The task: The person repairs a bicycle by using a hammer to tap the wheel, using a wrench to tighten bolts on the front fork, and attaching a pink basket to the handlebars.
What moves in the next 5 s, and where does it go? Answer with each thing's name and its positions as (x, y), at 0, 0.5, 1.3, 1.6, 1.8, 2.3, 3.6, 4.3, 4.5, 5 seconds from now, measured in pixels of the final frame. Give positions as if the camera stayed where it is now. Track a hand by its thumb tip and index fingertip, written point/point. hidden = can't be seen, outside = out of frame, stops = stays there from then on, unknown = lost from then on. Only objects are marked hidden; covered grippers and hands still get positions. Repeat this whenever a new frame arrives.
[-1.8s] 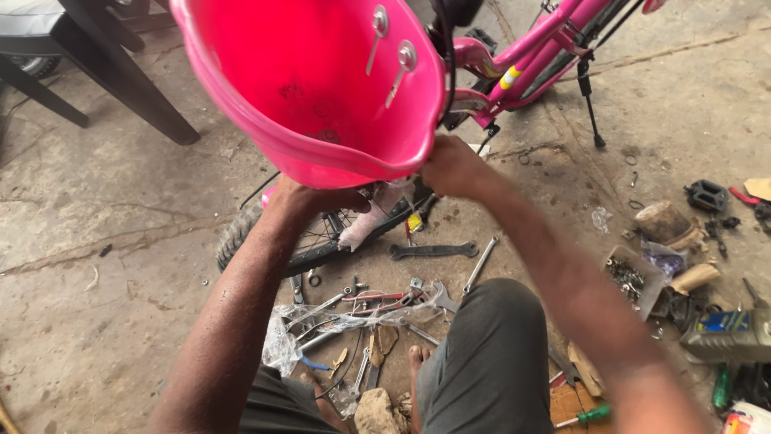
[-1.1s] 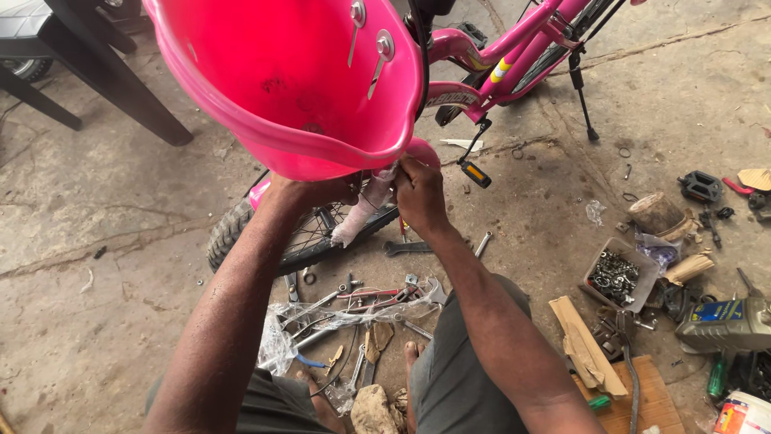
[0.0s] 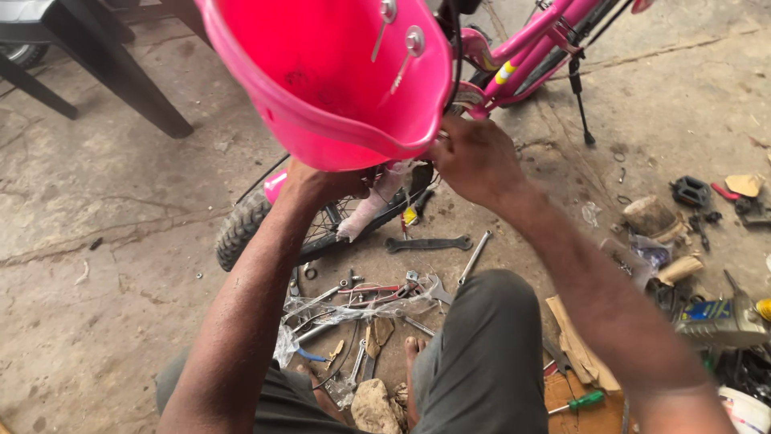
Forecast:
pink bicycle with basket: (404, 121) (403, 117) (409, 123) (407, 123) (408, 117) (419, 129) (412, 130) (417, 136) (416, 141) (407, 138)
small silver wrench: (438, 140) (417, 163) (440, 178) (447, 183) (446, 176) (450, 181) (390, 186) (397, 189) (400, 189) (410, 188)
left hand: (363, 184)/(372, 149) (363, 192)/(372, 153) (372, 192)/(372, 156) (367, 191)/(378, 152) (381, 161)/(385, 132) (345, 220)/(340, 217) (348, 135)/(356, 137) (352, 144)/(365, 139) (349, 148)/(363, 143) (334, 137)/(343, 142)
right hand: (437, 148)/(431, 142) (415, 155)/(404, 154) (421, 151)/(424, 158) (451, 182)/(443, 175) (448, 183)/(442, 170) (444, 187)/(441, 173) (352, 186)/(378, 157) (359, 194)/(380, 165) (360, 190)/(377, 165) (377, 192)/(387, 178)

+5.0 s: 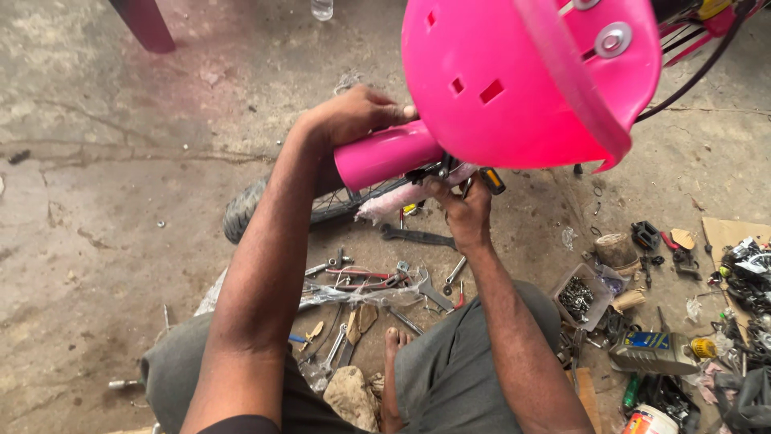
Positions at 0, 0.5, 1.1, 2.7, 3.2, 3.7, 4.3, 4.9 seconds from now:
pink bicycle with basket: (464, 133) (470, 137) (469, 132) (449, 132) (462, 103) (449, 109) (438, 126) (483, 114)
small silver wrench: (466, 187) (469, 182) (462, 184) (454, 180) (455, 180) (453, 180) (474, 210) (432, 227)
left hand: (413, 115)/(406, 121) (421, 131)/(413, 134) (396, 104)/(408, 115) (264, 159)/(263, 162) unknown
right hand: (430, 183)/(440, 170) (424, 174)/(448, 155) (422, 182)/(438, 164) (413, 181)/(430, 156) (426, 146)/(475, 123) (431, 139)/(460, 132) (453, 195)/(456, 186) (428, 240)/(433, 228)

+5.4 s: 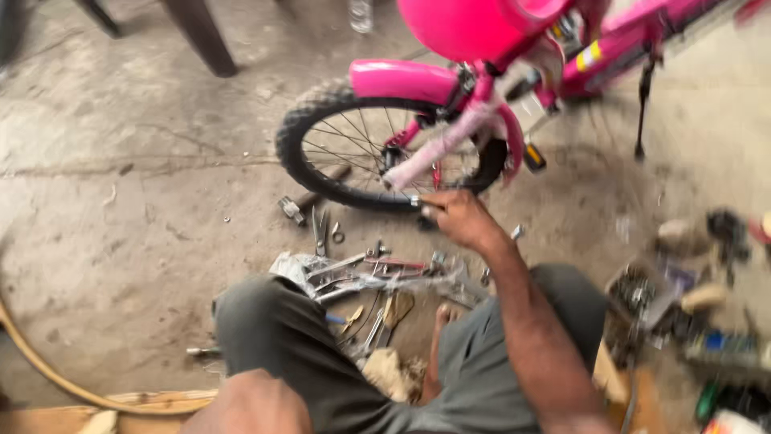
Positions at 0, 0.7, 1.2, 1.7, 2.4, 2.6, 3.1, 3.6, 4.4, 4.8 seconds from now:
pink bicycle with basket: (482, 90) (499, 92) (490, 115) (473, 127) (457, 141) stops
small silver wrench: (429, 204) (462, 168) hidden hidden (451, 200) (445, 195) (440, 201) (445, 197) (447, 194) (454, 203)
left hand: (277, 381)/(274, 395) (333, 147)/(308, 88) (355, 175)/(335, 134) (384, 182)/(365, 146) (423, 188)/(432, 183) (421, 183)/(433, 177) (430, 175)/(442, 178) (435, 174)/(445, 181) (434, 176)/(447, 173) (432, 176)/(445, 169)
right hand: (428, 204)/(426, 189) (429, 170)/(445, 156) (449, 174)/(453, 165) (456, 192)/(462, 187) (452, 193)/(445, 189) (453, 184)/(444, 178) (454, 183)/(441, 185) (451, 186)/(442, 196) (453, 179)/(447, 175) (449, 186)/(452, 178)

